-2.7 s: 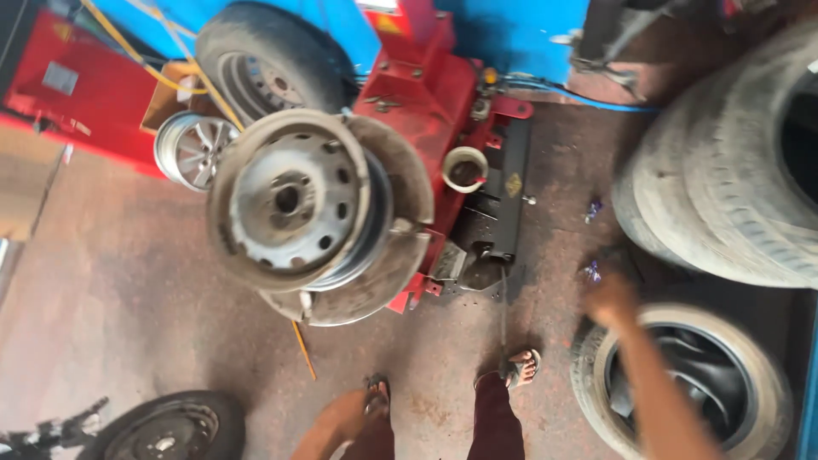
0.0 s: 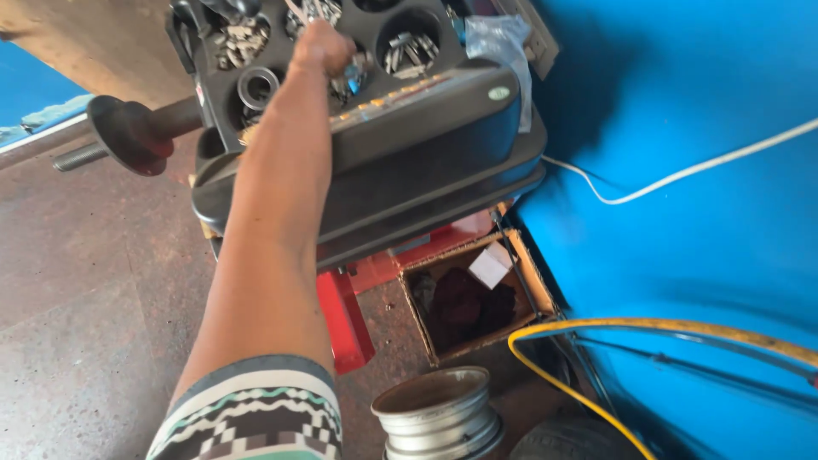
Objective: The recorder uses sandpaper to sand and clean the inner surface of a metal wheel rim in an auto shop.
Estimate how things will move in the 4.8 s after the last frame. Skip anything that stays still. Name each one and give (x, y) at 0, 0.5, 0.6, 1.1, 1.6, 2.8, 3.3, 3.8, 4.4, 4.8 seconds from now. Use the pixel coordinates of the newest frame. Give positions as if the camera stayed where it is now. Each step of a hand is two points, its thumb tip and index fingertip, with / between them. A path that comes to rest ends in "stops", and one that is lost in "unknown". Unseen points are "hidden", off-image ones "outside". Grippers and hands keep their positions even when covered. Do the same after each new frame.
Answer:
metal wheel weight pliers: (302, 18) (421, 247) (461, 325) outside outside outside outside outside outside outside
left hand: (335, 49)/(336, 44) (599, 197)/(583, 175) (633, 352)/(625, 322) outside outside outside outside outside outside outside

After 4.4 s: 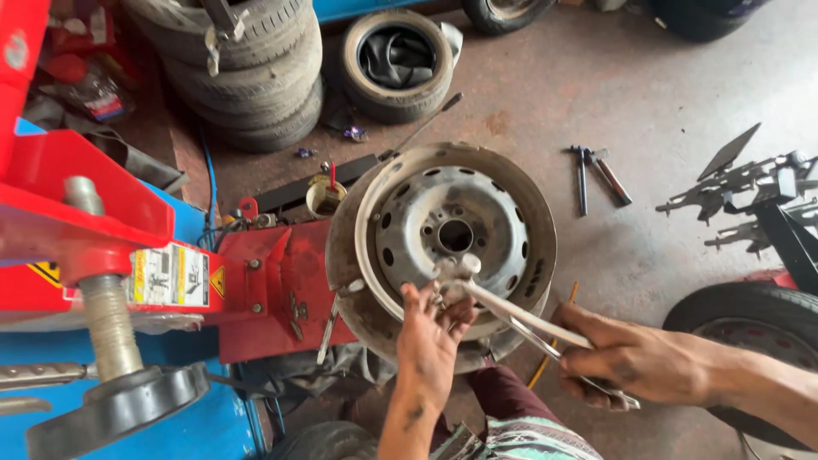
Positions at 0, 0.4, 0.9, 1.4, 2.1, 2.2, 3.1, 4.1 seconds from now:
metal wheel weight pliers: (511, 313) (528, 247) (506, 111) (502, 103) (493, 110) (491, 108) (482, 220) (490, 315)
left hand: (407, 288)/(449, 287) (455, 222)/(474, 229) (470, 142)/(478, 148) (472, 146)/(480, 150) (467, 145)/(481, 149) (468, 146)/(485, 158) (395, 248)/(420, 240) (327, 310)/(327, 307)
right hand: (561, 363)/(548, 340) (611, 257)/(553, 237) (564, 82)/(513, 89) (552, 74)/(512, 77) (526, 67)/(504, 61) (521, 69)/(514, 62) (533, 179)/(478, 159) (517, 317)/(498, 293)

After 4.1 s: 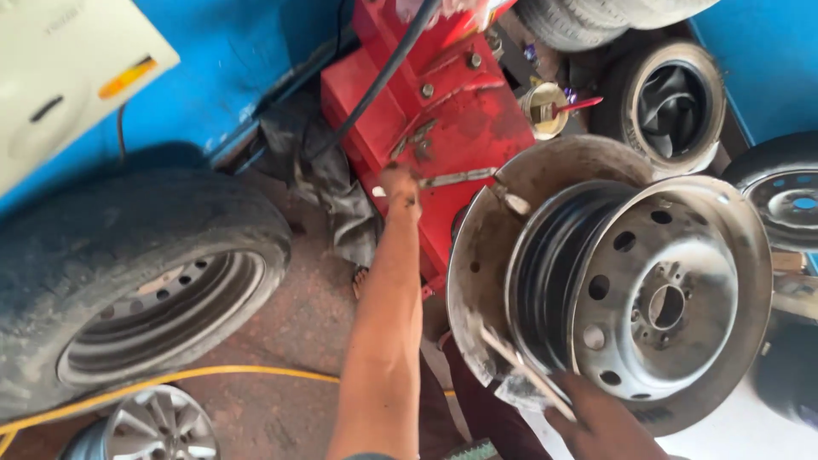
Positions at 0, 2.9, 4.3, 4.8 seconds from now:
steel wheel rim: (645, 304) (645, 304) (548, 145) (535, 148)
green-backed sandpaper piece: hidden (627, 313) (568, 107) (542, 106)
round tire changer turntable: (562, 268) (562, 268) (507, 154) (496, 167)
left hand: (411, 167)/(415, 166) (655, 114)/(622, 101) (640, 83)/(621, 75) (634, 87)/(614, 79)
right hand: (548, 408)/(551, 370) (625, 310)/(613, 310) (564, 123)/(578, 115) (535, 119)/(541, 111)

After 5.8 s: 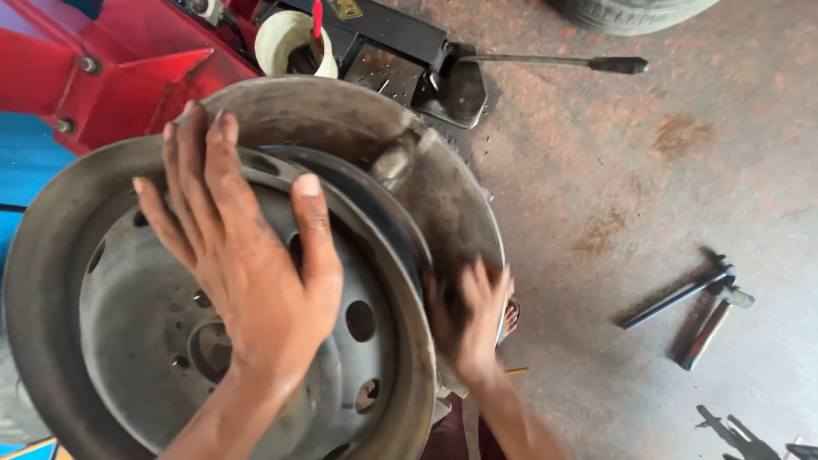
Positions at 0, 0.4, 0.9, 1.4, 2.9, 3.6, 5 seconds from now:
steel wheel rim: (220, 326) (211, 318) (202, 301) (205, 292) (216, 288) (208, 283) (215, 278)
round tire changer turntable: (313, 262) (303, 255) (295, 243) (298, 235) (308, 235) (304, 231) (306, 228)
left hand: (309, 180)/(221, 126) (319, 201)/(235, 130) (339, 223)/(249, 143) (358, 249)/(267, 167) (369, 271)/(231, 202) (373, 337)/(262, 236) (360, 373)/(289, 266)
right hand: (426, 256)/(443, 234) (416, 247)/(434, 235) (367, 170)/(379, 151) (404, 209)/(415, 189) (419, 209)/(435, 192) (399, 165)/(409, 153) (412, 165)/(430, 157)

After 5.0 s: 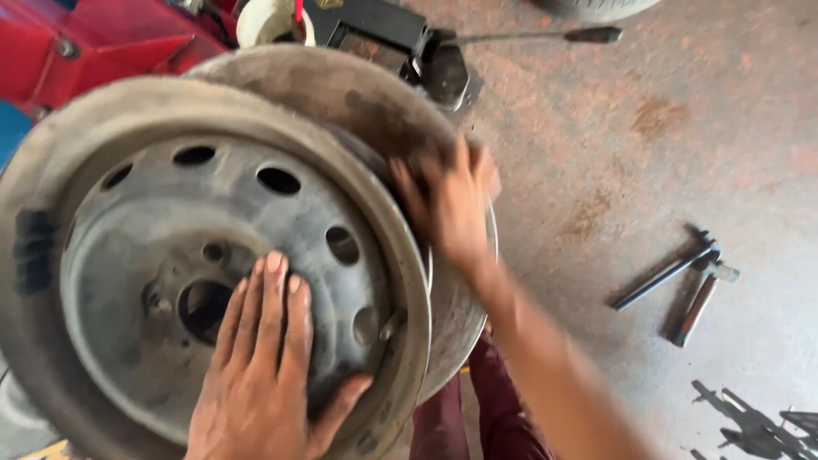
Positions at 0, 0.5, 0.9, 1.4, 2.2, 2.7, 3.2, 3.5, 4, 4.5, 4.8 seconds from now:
steel wheel rim: (213, 291) (205, 278) (226, 287) (226, 287) (226, 287) (226, 287) (226, 287) (229, 285) (236, 295) (227, 288) (216, 290)
green-backed sandpaper piece: hidden hidden (553, 389) (534, 380) (553, 360) (528, 341) (468, 275) (466, 250) (447, 201) (460, 259) (447, 241)
round tire changer turntable: (300, 236) (292, 228) (311, 232) (311, 232) (311, 232) (311, 232) (311, 232) (316, 232) (319, 238) (312, 235) (301, 232)
left hand: (362, 377)/(289, 280) (357, 370)/(284, 272) outside/(512, 429) (546, 434)/(522, 387) (548, 396)/(551, 352) (501, 363)/(510, 334) unknown
right hand: (401, 173)/(418, 163) (444, 285)/(451, 249) (534, 392)/(532, 374) (573, 399)/(556, 380) (575, 376)/(556, 356) (551, 361)/(541, 326) (445, 279)/(444, 270) (440, 241)/(459, 228) (425, 219)/(440, 191) (428, 242)/(450, 216) (423, 220)/(446, 193)

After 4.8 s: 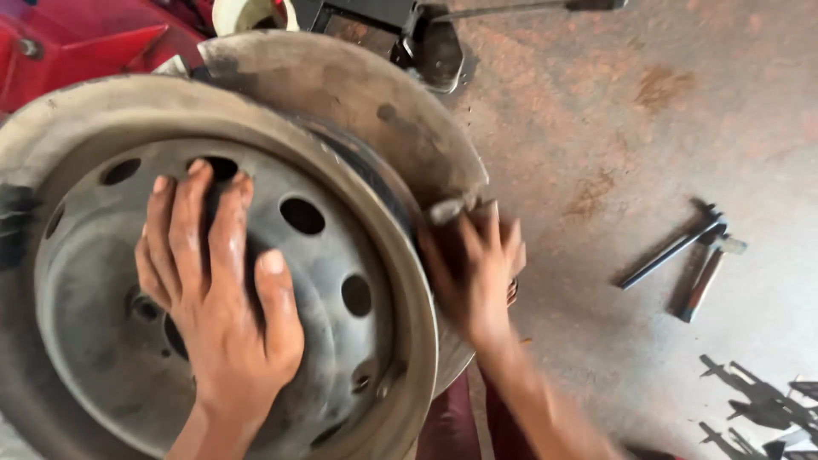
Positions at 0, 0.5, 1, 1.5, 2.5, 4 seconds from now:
steel wheel rim: (207, 300) (214, 294) (222, 292) (212, 286) (207, 260) (210, 244)
green-backed sandpaper piece: (447, 243) (427, 172) (439, 188) (459, 297) hidden (465, 297)
round tire changer turntable: (297, 236) (304, 232) (313, 236) (304, 232) (303, 227) (304, 210)
left hand: (277, 253)/(248, 183) (305, 262)/(227, 180) (306, 269)/(246, 179) (298, 268)/(242, 179) (305, 265)/(252, 186) (293, 255)/(244, 174)
right hand: (422, 222)/(445, 191) (408, 186)/(425, 160) (408, 182)/(425, 151) (434, 275)/(453, 252) (422, 335)/(437, 270) (434, 278)/(450, 272)

